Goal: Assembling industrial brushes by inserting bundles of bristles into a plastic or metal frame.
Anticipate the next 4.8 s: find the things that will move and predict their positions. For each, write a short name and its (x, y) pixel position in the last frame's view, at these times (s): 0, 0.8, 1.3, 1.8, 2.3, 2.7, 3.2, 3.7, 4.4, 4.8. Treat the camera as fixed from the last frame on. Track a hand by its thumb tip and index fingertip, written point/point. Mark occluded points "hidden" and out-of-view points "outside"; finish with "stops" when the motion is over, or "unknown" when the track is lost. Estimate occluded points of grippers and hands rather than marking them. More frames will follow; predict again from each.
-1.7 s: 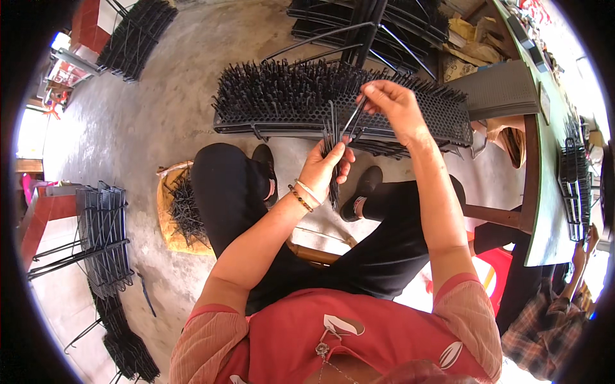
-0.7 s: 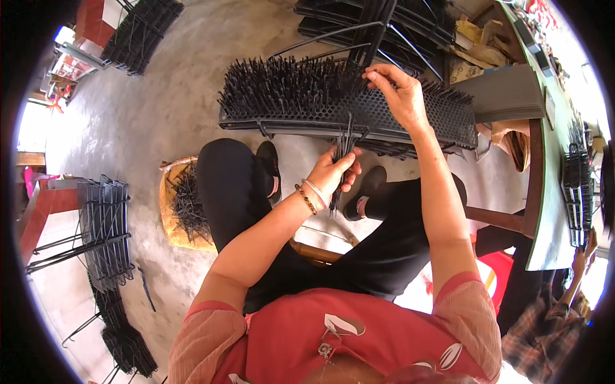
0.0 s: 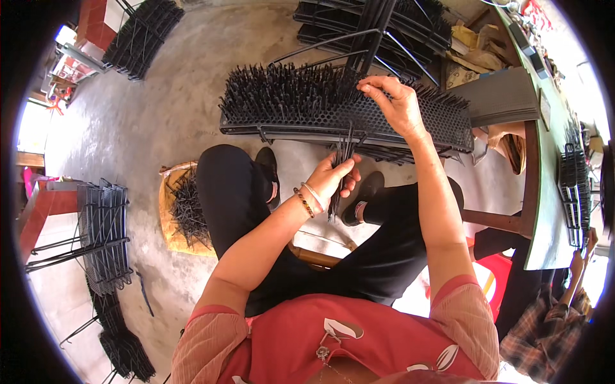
left hand: (352, 160)/(358, 161) (353, 160)/(359, 161) (352, 154)/(360, 152) (356, 161)/(363, 157) (357, 167)/(363, 160) (355, 164)/(363, 163) (354, 163)/(363, 161) (353, 163)/(362, 161) (347, 147)/(358, 145) (347, 153)/(357, 148)
right hand: (367, 89)/(364, 82) (355, 94)/(350, 80) (356, 113)/(355, 111) (373, 79)/(368, 78) (363, 82)/(361, 78) (354, 91)/(351, 78) (356, 90)/(355, 80) (352, 94)/(349, 84) (347, 131)/(347, 136) (371, 85)/(368, 86)

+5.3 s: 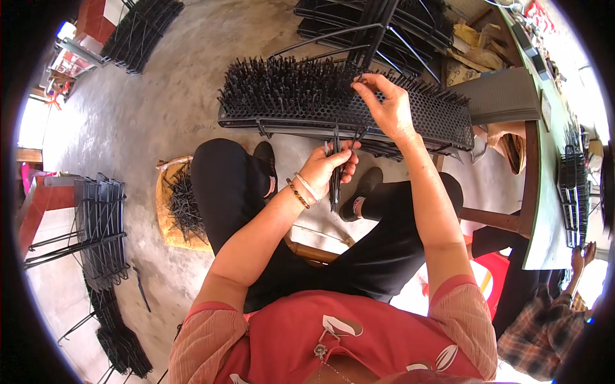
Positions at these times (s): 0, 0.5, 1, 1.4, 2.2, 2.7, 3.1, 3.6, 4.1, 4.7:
right hand: (359, 88)/(361, 79) (355, 90)/(358, 70) (358, 88)/(359, 73) (359, 86)/(358, 74) (349, 93)/(347, 82) (345, 115)/(344, 116) (346, 82)/(350, 65) (335, 90)/(337, 79) (343, 108)/(345, 102) (359, 84)/(359, 74)

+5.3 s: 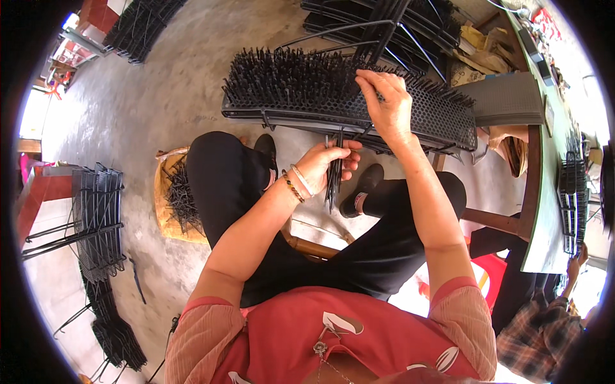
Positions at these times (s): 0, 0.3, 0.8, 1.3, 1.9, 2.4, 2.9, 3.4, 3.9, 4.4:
black bristle rod: hidden hidden hidden hidden (351, 109) (347, 87) hidden hidden hidden hidden
right hand: (362, 82)/(362, 74) (348, 92)/(348, 80) (356, 90)/(356, 80) (358, 95)/(356, 90) (364, 81)/(358, 85) (355, 70)/(355, 67) (343, 80)/(344, 74) (336, 87)/(337, 82) (341, 86)/(342, 75) (342, 88)/(340, 74)

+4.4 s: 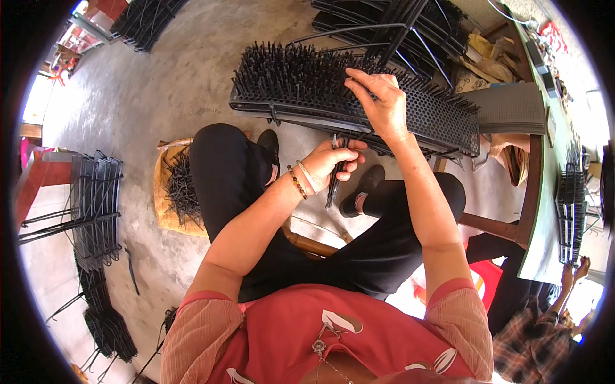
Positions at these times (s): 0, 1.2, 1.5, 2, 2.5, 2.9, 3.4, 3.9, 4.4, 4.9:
bundle of black bristle rods: (336, 170) (337, 170) (337, 168) (336, 168) (337, 168) (333, 158) (337, 174) (337, 176) (336, 168) (342, 171)
left hand: (356, 154)/(366, 148) (357, 154)/(367, 149) (354, 150)/(366, 145) (354, 150)/(365, 146) (354, 150)/(366, 145) (346, 136)/(360, 130) (348, 152)/(358, 148) (340, 159)/(339, 147) (340, 155)/(349, 139) (350, 159)/(360, 147)
right hand: (352, 87)/(351, 72) (347, 92)/(343, 78) (356, 95)/(348, 85) (357, 94)/(349, 82) (360, 97)/(347, 84) (350, 114)/(348, 113) (364, 79)/(366, 67) (341, 89)/(342, 80) (352, 88)/(352, 77) (334, 98)/(328, 87)

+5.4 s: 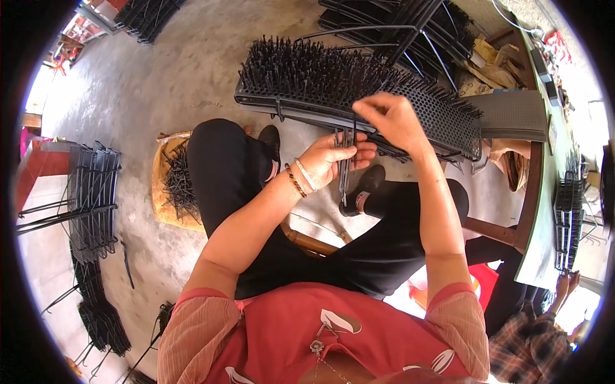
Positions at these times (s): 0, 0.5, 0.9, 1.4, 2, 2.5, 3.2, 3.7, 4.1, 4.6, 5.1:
black bristle rod: (355, 129) (378, 93) hidden hidden hidden hidden hidden hidden hidden hidden hidden
black bristle rod: hidden hidden hidden hidden hidden hidden hidden hidden hidden (367, 139) (407, 78)
left hand: (354, 147)/(364, 138) (361, 150)/(370, 144) (361, 150)/(370, 147) (358, 143)/(367, 147) (355, 134)/(369, 138) (348, 131)/(361, 137) (353, 144)/(365, 145) (353, 143)/(366, 143) (350, 134)/(367, 132) stops
right hand: (360, 108)/(361, 105) (387, 80)/(389, 74) (371, 79)/(376, 68) (359, 89)/(363, 79) (365, 100)/(368, 95) (377, 93)/(373, 94) (358, 79)/(360, 69) (348, 88)/(350, 78) (362, 102)/(366, 98) (377, 107)/(372, 109) (413, 74)/(414, 67)

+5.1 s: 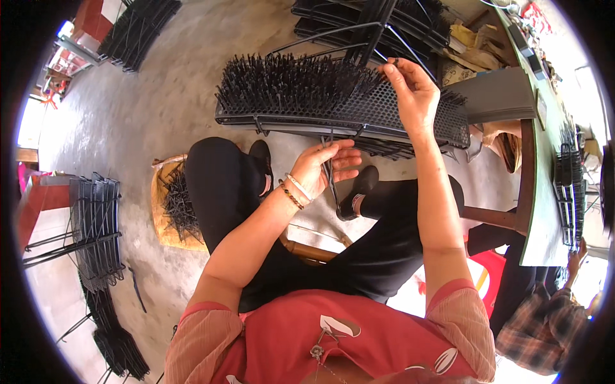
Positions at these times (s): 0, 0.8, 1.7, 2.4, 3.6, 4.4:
bundle of black bristle rods: (330, 172) (339, 168) (337, 167) (350, 175) (351, 174) (346, 176)
left hand: (334, 144)/(352, 143) (348, 139)/(363, 145) (353, 141)/(364, 144) (355, 166)/(370, 157) (357, 159)/(372, 153) (361, 145)/(372, 142)
right hand: (384, 72)/(384, 64) (364, 132)/(363, 131) (389, 82)/(389, 78) (374, 79)/(377, 73) (365, 82)/(363, 73) (372, 111)/(370, 117)

